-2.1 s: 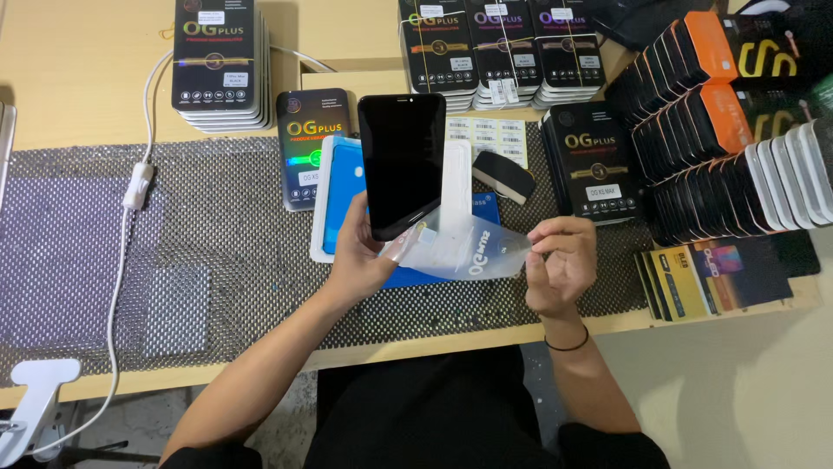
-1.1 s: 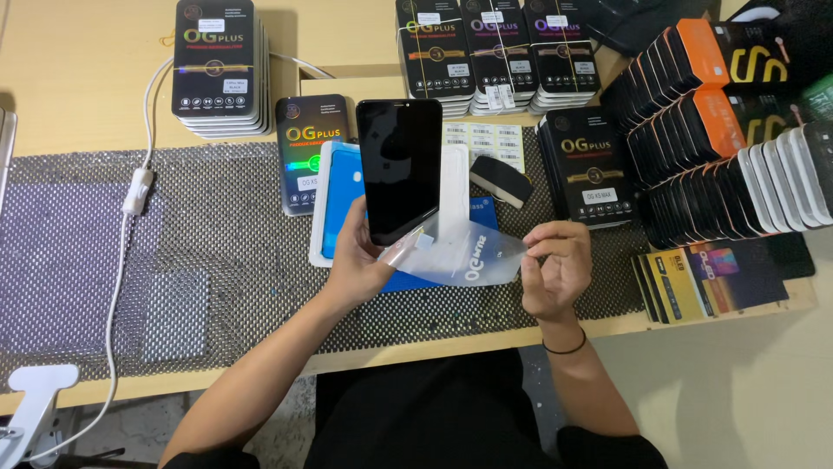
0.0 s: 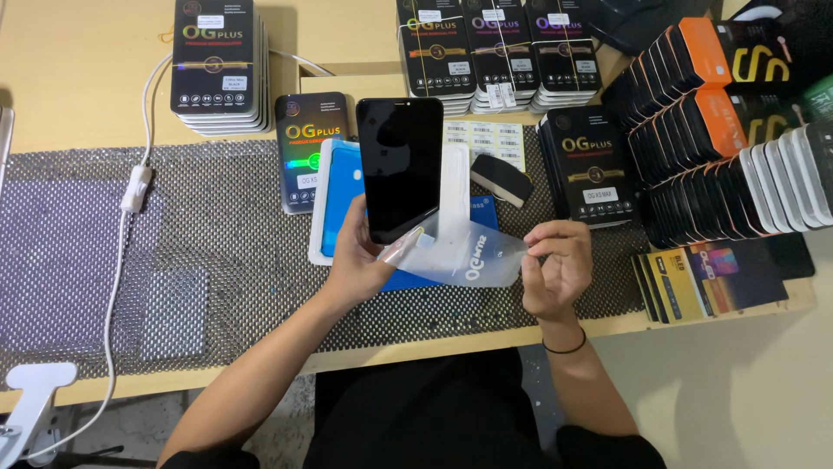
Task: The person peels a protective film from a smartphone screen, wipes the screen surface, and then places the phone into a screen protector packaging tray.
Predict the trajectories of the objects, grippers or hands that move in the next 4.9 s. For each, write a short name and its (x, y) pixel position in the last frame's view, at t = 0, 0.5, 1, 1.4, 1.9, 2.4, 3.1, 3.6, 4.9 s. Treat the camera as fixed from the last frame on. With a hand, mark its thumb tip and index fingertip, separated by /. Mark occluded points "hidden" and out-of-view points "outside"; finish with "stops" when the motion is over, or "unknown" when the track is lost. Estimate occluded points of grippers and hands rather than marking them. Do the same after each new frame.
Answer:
black smartphone screen: (402, 168) (401, 168) (395, 163) (397, 162) (398, 159) (394, 154) (421, 169) (427, 176) (395, 161)
clear OG Plus protective film: (458, 255) (458, 255) (450, 256) (398, 259) (352, 264) (345, 262) (427, 201) (427, 181) (441, 204)
left hand: (410, 238)/(391, 190) (413, 240)/(392, 191) (412, 236)/(386, 181) (393, 219)/(376, 167) (363, 187)/(396, 195) (399, 227)/(384, 182) (406, 238)/(405, 190) (410, 239)/(409, 193) (399, 237)/(381, 182)
right hand: (527, 254)/(530, 253) (527, 253)/(529, 253) (515, 258)/(522, 260) (422, 303)/(428, 301) (318, 339)/(325, 335) (326, 332)/(328, 334) (471, 155)/(476, 159) (465, 115)/(466, 124) (514, 169)/(518, 171)

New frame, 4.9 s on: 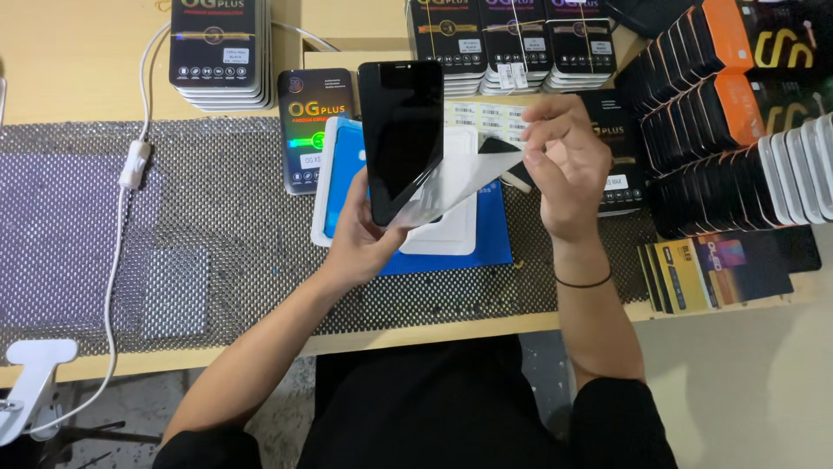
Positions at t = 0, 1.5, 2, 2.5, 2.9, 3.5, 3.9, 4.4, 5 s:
clear OG Plus protective film: (450, 186) (461, 214) (463, 215) (445, 197) (459, 205) (424, 195) (395, 186) (433, 175) (458, 203)
left hand: (405, 220)/(387, 163) (397, 218)/(362, 147) (403, 220)/(371, 148) (400, 218)/(372, 153) (409, 216)/(376, 149) (411, 214)/(385, 152) (416, 215)/(399, 175) (407, 216)/(389, 154) (399, 219)/(380, 152)
right hand: (528, 151)/(531, 154) (542, 202)/(542, 198) (544, 203)/(543, 200) (516, 180)/(520, 183) (530, 177)/(532, 182) (464, 169)/(472, 167) (422, 151)/(423, 152) (479, 137)/(484, 138) (531, 178)/(532, 180)

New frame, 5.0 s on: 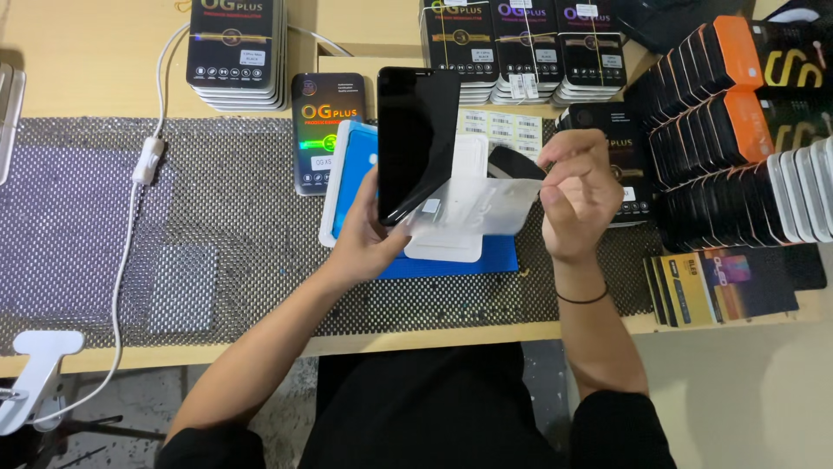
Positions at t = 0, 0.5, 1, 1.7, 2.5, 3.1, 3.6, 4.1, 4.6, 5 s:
black smartphone screen: (415, 143) (396, 131) (394, 131) (417, 147) (418, 149) (407, 144) (404, 138) (417, 154) (438, 165) (446, 171)
clear OG Plus protective film: (470, 208) (460, 212) (468, 209) (472, 220) (472, 227) (467, 229) (468, 223) (463, 212) (464, 211) (465, 202)
left hand: (410, 223)/(394, 156) (397, 216)/(374, 145) (407, 216)/(373, 144) (413, 228)/(395, 157) (413, 232)/(394, 159) (410, 225)/(385, 150) (411, 221)/(384, 151) (419, 223)/(401, 155) (428, 227)/(419, 162) (429, 232)/(426, 170)
right hand: (544, 186)/(545, 188) (531, 208)/(533, 205) (545, 197)/(544, 196) (550, 216)/(549, 210) (548, 224)/(547, 218) (549, 227)/(548, 221) (545, 221)/(543, 215) (535, 196)/(533, 197) (535, 187)/(534, 191) (531, 166)/(531, 169)

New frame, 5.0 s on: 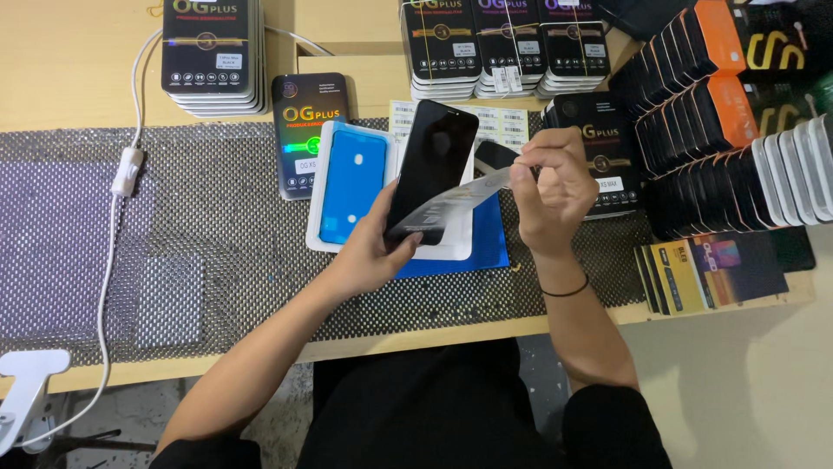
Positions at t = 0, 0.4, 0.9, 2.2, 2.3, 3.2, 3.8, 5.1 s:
black smartphone screen: (431, 171) (432, 170) (419, 166) (406, 151) (405, 152) (376, 139) (405, 163) (427, 187)
clear OG Plus protective film: (450, 202) (450, 195) (432, 184) (407, 217) (405, 227) (386, 221) (410, 246) (423, 247)
white hinged packaging tray with blue insert: (389, 190) (389, 190) (389, 190) (389, 190) (389, 190) (387, 194) (365, 182) (298, 127)
left hand: (416, 234)/(411, 170) (414, 233)/(410, 169) (409, 228)/(401, 166) (400, 224)/(387, 164) (401, 222)/(388, 164) (385, 210)/(364, 160) (399, 229)/(385, 177) (432, 245)/(415, 209)
right hand: (515, 163)/(515, 166) (517, 147)/(514, 146) (499, 145)/(502, 133) (423, 196)/(428, 210) (422, 209)/(422, 204) (468, 187)/(468, 160) (446, 171)/(438, 158) (492, 166)/(483, 159)

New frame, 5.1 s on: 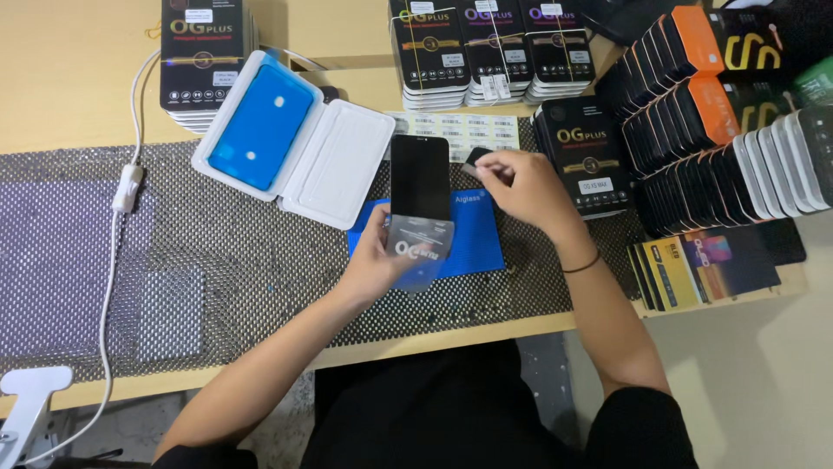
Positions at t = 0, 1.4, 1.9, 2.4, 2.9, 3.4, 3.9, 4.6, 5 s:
black smartphone screen: (420, 193) (364, 159) (346, 152) (357, 159) (353, 156) (357, 158) (358, 155) (353, 149) (317, 138)
clear OG Plus protective film: (419, 251) (391, 228) (377, 216) (384, 229) (382, 220) (381, 223) (405, 254) (409, 266) (422, 251)
left hand: (428, 250)/(410, 214) (398, 217)/(362, 181) (388, 211)/(346, 179) (397, 218)/(358, 184) (394, 218)/(356, 184) (394, 218)/(358, 185) (399, 223)/(361, 187) (390, 228)/(340, 169) (369, 213)/(302, 154)
right hand: (483, 170)/(475, 164) (445, 222)/(456, 194) (425, 249)/(438, 245) (407, 263)/(405, 257) (407, 261)/(409, 261) (417, 257)/(415, 259) (445, 289)/(454, 298) (460, 289)/(462, 303) (493, 255)/(504, 261)

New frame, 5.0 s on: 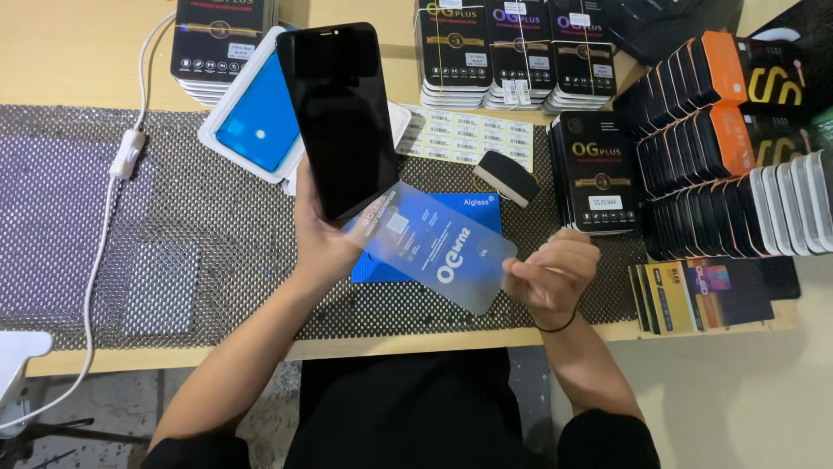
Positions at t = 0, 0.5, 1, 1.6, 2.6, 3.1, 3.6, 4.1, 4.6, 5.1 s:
black smartphone screen: (340, 122) (343, 121) (381, 143) (380, 141) (376, 136) (361, 128) (389, 139) (431, 167) (461, 195) (453, 193)
clear OG Plus protective film: (432, 249) (433, 249) (447, 263) (446, 259) (449, 255) (436, 253) (380, 262) (439, 209) (463, 193) (458, 191)
left hand: (383, 205)/(322, 137) (383, 209)/(324, 132) (397, 230)/(360, 154) (399, 224)/(360, 152) (400, 225)/(358, 146) (395, 212)/(348, 144) (420, 226)/(378, 151) (417, 234)/(412, 177) (438, 249)/(441, 201) (433, 247)/(435, 197)
right hand: (505, 261)/(515, 267) (513, 259)/(517, 265) (527, 289)/(525, 274) (524, 286)/(527, 270) (527, 282)/(531, 267) (499, 285)/(510, 278) (373, 333)/(375, 322) (475, 193)/(486, 201) (506, 140)/(507, 140) (502, 139)/(502, 140)

